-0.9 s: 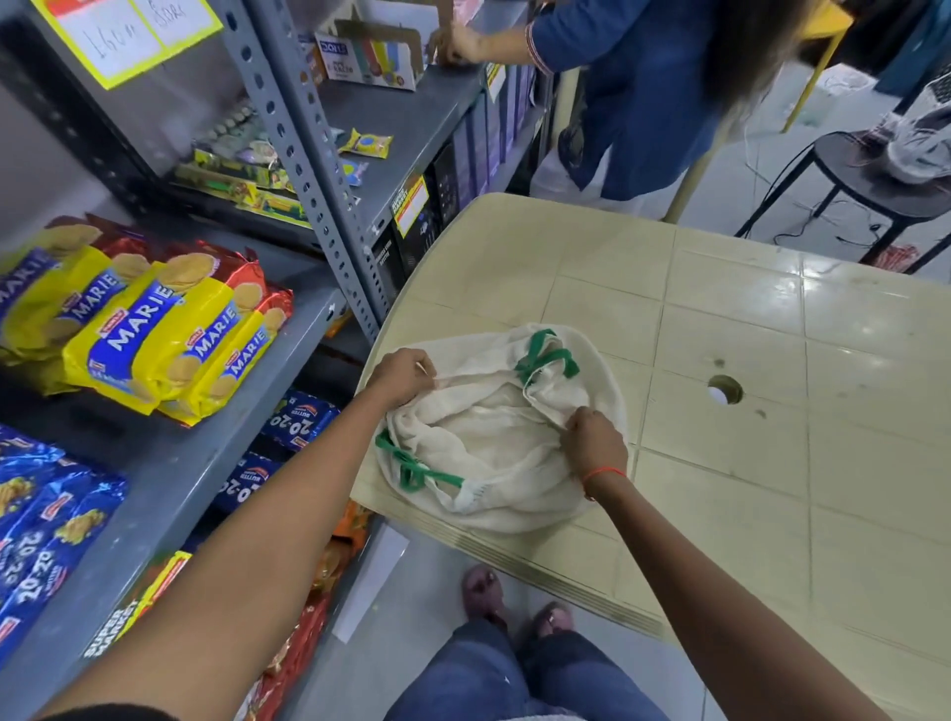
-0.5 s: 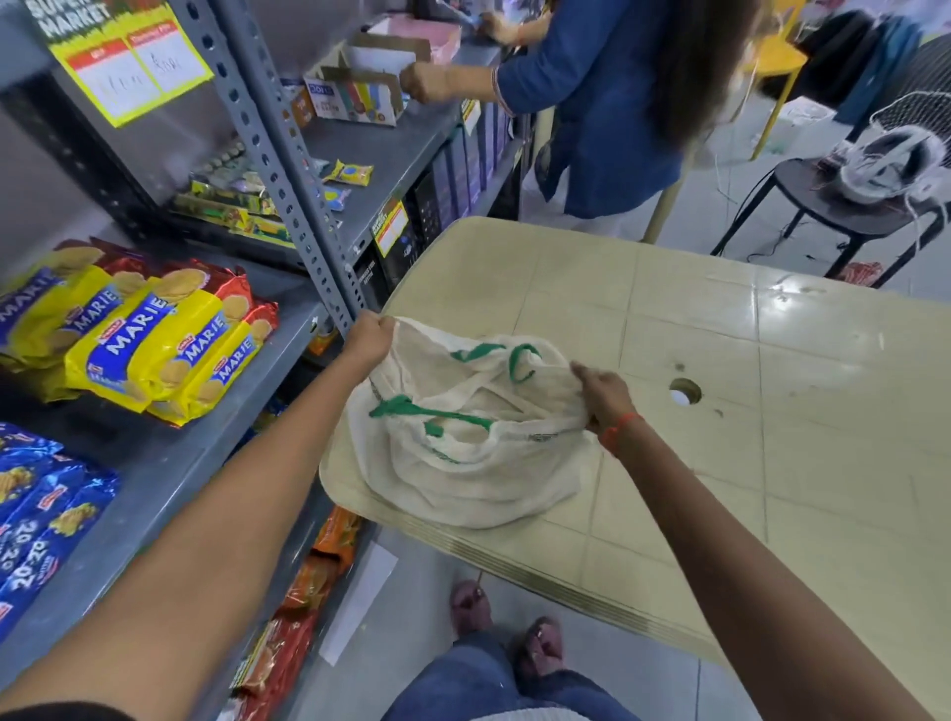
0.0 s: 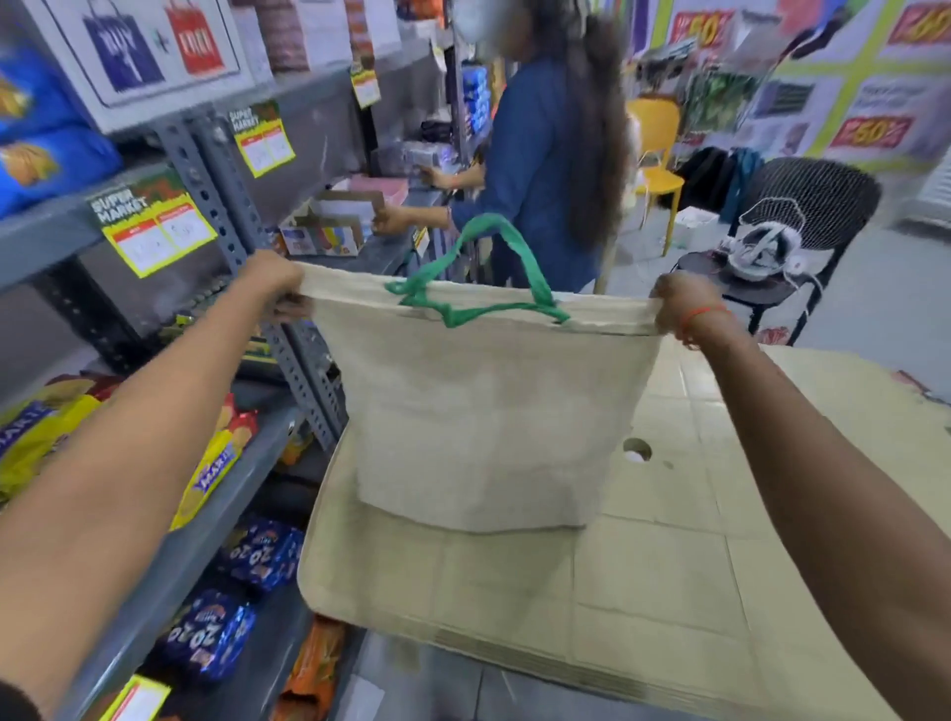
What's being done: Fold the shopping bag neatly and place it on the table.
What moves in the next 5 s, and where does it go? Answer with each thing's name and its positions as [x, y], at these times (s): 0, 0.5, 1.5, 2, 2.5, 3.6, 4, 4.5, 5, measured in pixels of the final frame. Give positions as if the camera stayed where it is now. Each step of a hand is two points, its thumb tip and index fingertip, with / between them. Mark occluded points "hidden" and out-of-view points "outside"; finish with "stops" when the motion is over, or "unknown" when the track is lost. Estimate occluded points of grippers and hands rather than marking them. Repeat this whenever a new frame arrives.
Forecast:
cream cloth bag with green handles: [478, 394] [490, 254] [499, 489] [512, 460] [510, 464] [438, 475] [429, 478] [432, 479] [423, 474]
left hand: [290, 283]/[294, 288] [301, 200]/[322, 186] [341, 472]/[352, 477] [403, 400]/[385, 400] [413, 486]/[391, 488] [370, 449]/[396, 479] [400, 443]/[387, 480] [387, 414]/[387, 419] [375, 453]/[373, 459]
right hand: [671, 313]/[662, 301] [723, 218]/[710, 196] [655, 484]/[641, 484] [626, 426]/[640, 418] [622, 501]/[644, 509] [381, 484]/[380, 459] [429, 458]/[446, 444] [471, 480]/[498, 458] [456, 486]/[470, 445]

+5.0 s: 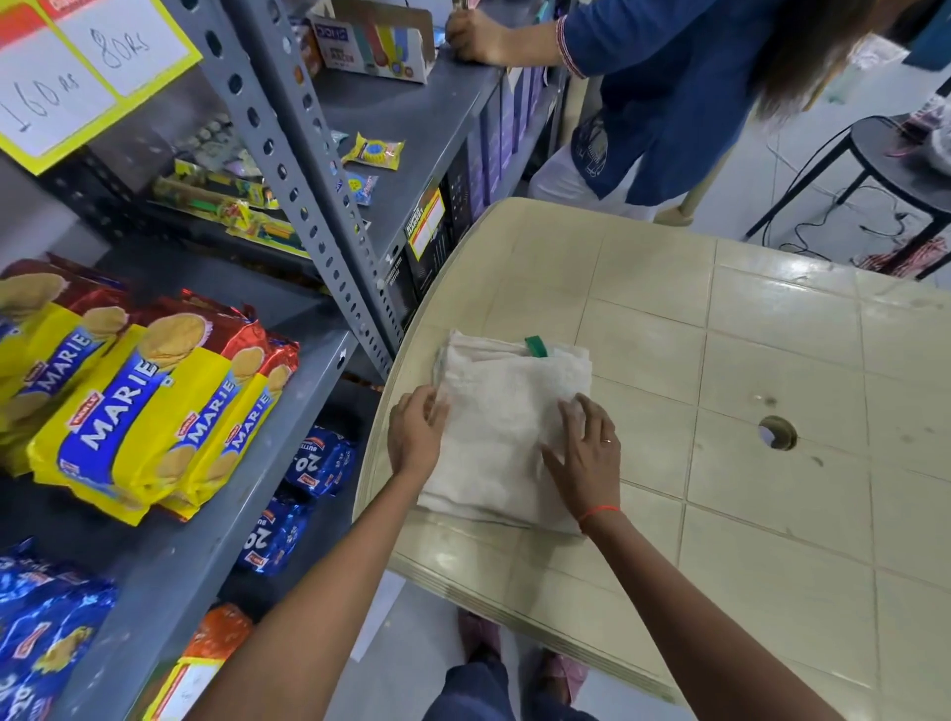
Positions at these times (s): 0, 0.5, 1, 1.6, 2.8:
cream cloth bag with green handles: [502, 431] [511, 432] [504, 431] [519, 453] [517, 430]
left hand: [445, 399]/[440, 403] [481, 436]/[480, 422] [432, 363]/[427, 365] [466, 494]/[456, 495] [444, 450]/[469, 432]
right hand: [542, 453]/[567, 406] [513, 413]/[514, 417] [523, 473]/[545, 440] [566, 491]/[575, 502] [562, 457]/[541, 412]

